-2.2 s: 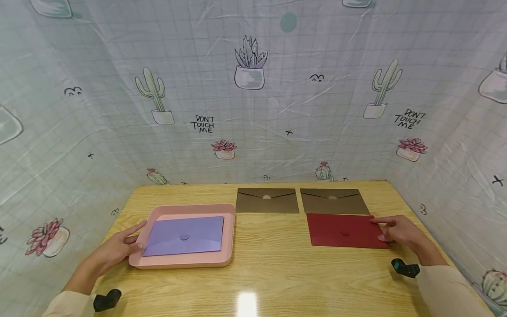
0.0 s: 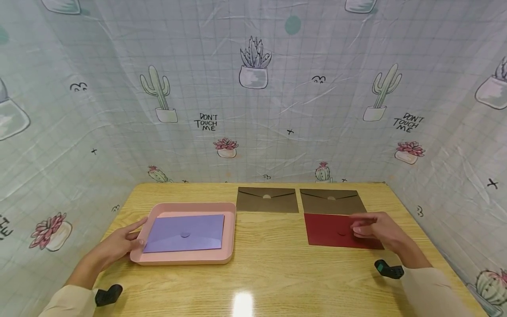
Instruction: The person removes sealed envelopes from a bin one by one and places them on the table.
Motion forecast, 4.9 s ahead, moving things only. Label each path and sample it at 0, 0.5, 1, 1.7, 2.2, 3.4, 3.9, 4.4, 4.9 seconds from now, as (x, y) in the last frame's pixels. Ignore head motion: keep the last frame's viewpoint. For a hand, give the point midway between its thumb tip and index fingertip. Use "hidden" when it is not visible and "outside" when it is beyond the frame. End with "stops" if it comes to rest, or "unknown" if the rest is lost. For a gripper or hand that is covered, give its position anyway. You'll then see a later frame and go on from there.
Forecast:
right hand: (351, 224) (331, 223) (311, 224) (283, 228) (255, 231) (220, 223) (218, 221) (218, 222) (208, 228)

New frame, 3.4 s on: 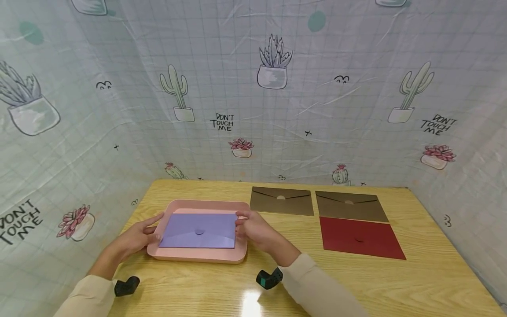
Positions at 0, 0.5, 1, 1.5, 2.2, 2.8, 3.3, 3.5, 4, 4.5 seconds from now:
purple envelope: (200, 231) (199, 231) (197, 229) (197, 228) (206, 227) (226, 223) (241, 221) (246, 221) (262, 218) (278, 215)
right hand: (234, 222) (232, 220) (232, 221) (222, 227) (234, 222) (256, 221) (273, 220) (278, 219) (295, 217) (311, 215)

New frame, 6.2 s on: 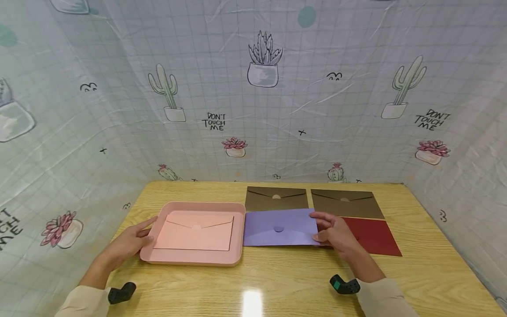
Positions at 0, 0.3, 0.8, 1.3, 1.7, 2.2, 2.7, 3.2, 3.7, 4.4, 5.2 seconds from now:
right hand: (310, 226) (307, 227) (305, 228) (305, 230) (305, 232) (305, 235) (306, 235) (306, 235) (294, 229) (249, 226) (218, 221)

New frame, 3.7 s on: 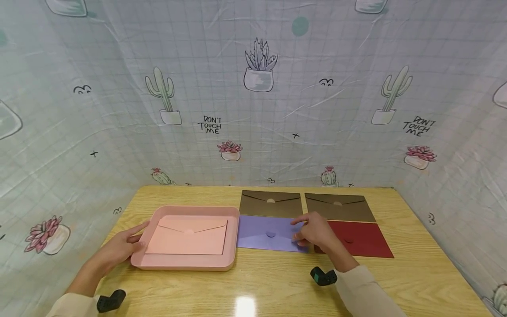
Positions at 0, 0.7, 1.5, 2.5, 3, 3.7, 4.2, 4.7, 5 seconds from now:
right hand: (290, 233) (244, 230) (213, 224) (224, 220) (221, 220) (219, 222) (213, 221) (213, 226) (218, 225)

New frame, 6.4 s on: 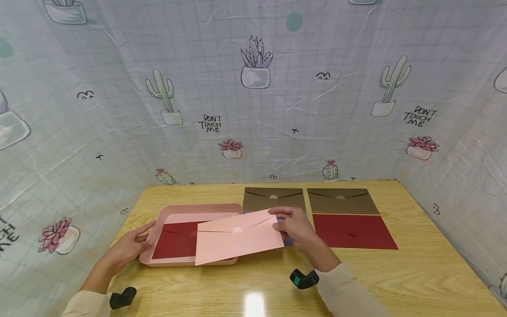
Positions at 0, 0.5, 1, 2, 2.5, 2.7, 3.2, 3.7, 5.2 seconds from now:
pink envelope: (239, 236) (256, 237) (277, 240) (317, 247) (333, 252) (339, 254) (351, 257) (363, 262) (369, 269)
right hand: (269, 219) (287, 221) (306, 224) (343, 233) (360, 240) (366, 242) (381, 246) (394, 253) (400, 259)

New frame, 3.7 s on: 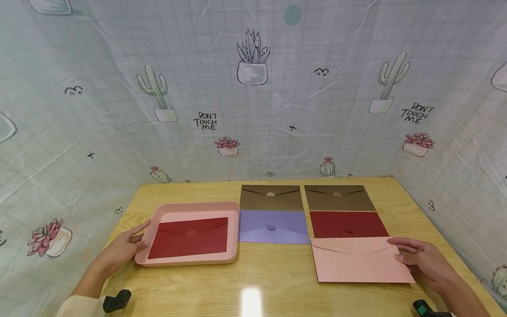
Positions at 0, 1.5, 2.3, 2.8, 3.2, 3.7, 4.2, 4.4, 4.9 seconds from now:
pink envelope: (360, 260) (366, 266) (365, 267) (366, 268) (365, 268) (363, 265) (366, 268) stops
right hand: (390, 250) (396, 256) (396, 258) (396, 259) (395, 259) (394, 259) (396, 259) (393, 258) (367, 249)

